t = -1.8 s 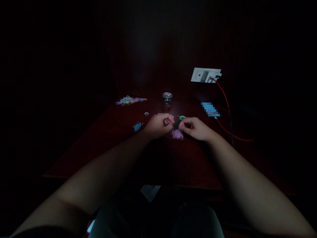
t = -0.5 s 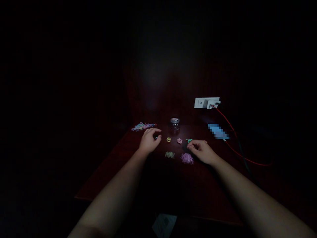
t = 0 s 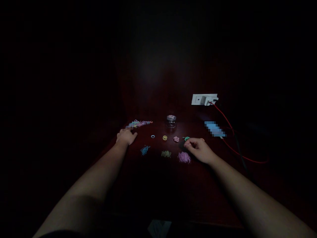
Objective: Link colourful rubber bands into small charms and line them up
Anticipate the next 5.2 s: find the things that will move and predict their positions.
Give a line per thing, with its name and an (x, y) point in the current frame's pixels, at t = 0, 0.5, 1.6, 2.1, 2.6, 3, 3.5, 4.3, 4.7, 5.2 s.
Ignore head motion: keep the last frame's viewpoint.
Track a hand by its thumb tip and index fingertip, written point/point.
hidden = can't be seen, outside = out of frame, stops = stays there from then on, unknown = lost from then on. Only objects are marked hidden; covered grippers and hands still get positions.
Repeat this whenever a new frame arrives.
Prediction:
left hand: (137, 133)/(133, 129) (135, 133)/(130, 130) (176, 142)/(180, 142) (177, 142)/(177, 138) (178, 144)/(178, 140) (177, 145)/(180, 143) (177, 144)/(178, 143) (178, 146)/(179, 145) stops
right hand: (185, 145)/(186, 149) (184, 146)/(185, 149) (184, 143)/(184, 146) (182, 145)/(182, 142) (182, 144)/(182, 145) (182, 144)/(183, 145) (181, 146)/(183, 146) stops

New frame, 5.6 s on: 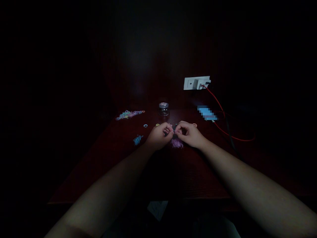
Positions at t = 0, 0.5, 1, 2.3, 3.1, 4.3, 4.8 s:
small blue rubber band: (174, 133) (175, 134) (175, 133) (174, 133) (175, 132) (173, 132) (130, 138)
left hand: (173, 133)/(172, 133) (173, 134)/(173, 133) (175, 135)/(175, 133) (173, 134)/(172, 133) (173, 133)/(172, 132) (171, 135)/(172, 134) (130, 137)/(130, 138)

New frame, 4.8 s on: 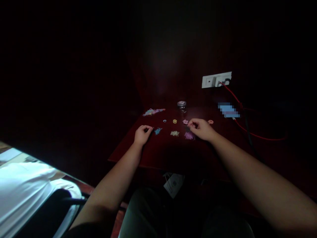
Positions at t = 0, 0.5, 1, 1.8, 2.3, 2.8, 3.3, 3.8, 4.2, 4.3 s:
small pink rubber band: hidden hidden hidden hidden hidden hidden hidden hidden (154, 119) (160, 117)
left hand: (153, 128)/(153, 129) (155, 129)/(155, 130) (150, 130)/(154, 128) (150, 124)/(150, 122) (158, 117)/(157, 113) (155, 115)/(155, 115) (153, 117)/(154, 114) (152, 119)/(153, 116) (153, 120)/(153, 118) (159, 117)/(157, 116)
right hand: (189, 127)/(189, 128) (190, 127)/(190, 128) (189, 127)/(190, 128) (191, 123)/(191, 124) (193, 121)/(193, 122) (194, 119)/(194, 121) (194, 120)/(194, 121) (195, 120)/(195, 120) (192, 121)/(192, 123) (191, 122)/(191, 124)

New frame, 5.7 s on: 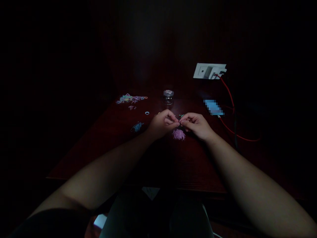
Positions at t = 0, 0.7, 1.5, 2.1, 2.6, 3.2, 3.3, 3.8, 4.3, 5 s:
small pink rubber band: (179, 123) (178, 121) (199, 129) hidden hidden hidden hidden hidden hidden hidden
left hand: (179, 125)/(174, 120) (177, 123)/(177, 123) (195, 130)/(198, 131) (202, 127)/(204, 128) (181, 120)/(179, 117) (181, 122)/(182, 118) (180, 122)/(181, 117) (183, 124)/(184, 119) (179, 121)/(180, 117) (181, 122)/(182, 119)
right hand: (180, 122)/(180, 122) (182, 122)/(182, 121) (226, 104)/(216, 110) (223, 104)/(215, 111) (183, 123)/(182, 124) (188, 118)/(187, 119) (188, 120)/(185, 117) (186, 121)/(186, 123) (185, 124)/(183, 121) (183, 123)/(184, 124)

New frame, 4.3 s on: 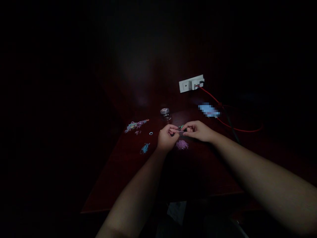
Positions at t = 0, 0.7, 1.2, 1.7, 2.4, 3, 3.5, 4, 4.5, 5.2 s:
small pink rubber band: (181, 132) (181, 132) (181, 131) (184, 131) (200, 134) hidden hidden hidden hidden hidden
left hand: (178, 133)/(178, 129) (180, 133)/(180, 130) (178, 132)/(179, 128) (177, 132)/(178, 130) (166, 133)/(167, 131) (126, 134)/(130, 133) (135, 138)/(133, 136) (136, 133)/(135, 132) (135, 131)/(135, 133) (135, 133)/(135, 135)
right hand: (183, 135)/(182, 132) (181, 134)/(184, 135) (181, 133)/(184, 133) (187, 130)/(189, 131) (199, 133)/(204, 134) (201, 118)/(205, 124) (197, 119)/(205, 124) (189, 127)/(195, 130) (187, 128)/(193, 131) (186, 128)/(192, 131)

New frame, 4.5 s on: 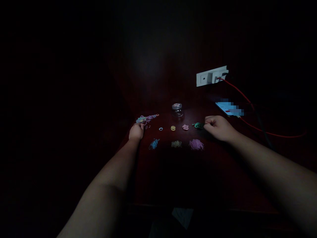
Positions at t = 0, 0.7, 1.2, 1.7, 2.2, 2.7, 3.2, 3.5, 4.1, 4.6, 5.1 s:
small pale blue rubber band: hidden hidden hidden (148, 124) (186, 116) (191, 129) (191, 132) stops
left hand: (144, 125)/(144, 128) (144, 127)/(144, 129) (148, 127)/(148, 127) (147, 124)/(147, 126) (183, 118)/(183, 120) (188, 129)/(189, 131) (188, 133)/(188, 135) (189, 133)/(189, 135) stops
right hand: (204, 126)/(212, 130) (203, 126)/(210, 130) (203, 126)/(210, 129) (202, 127)/(209, 130) (193, 131)/(192, 130) (192, 131)/(192, 130) (193, 131)/(194, 134) stops

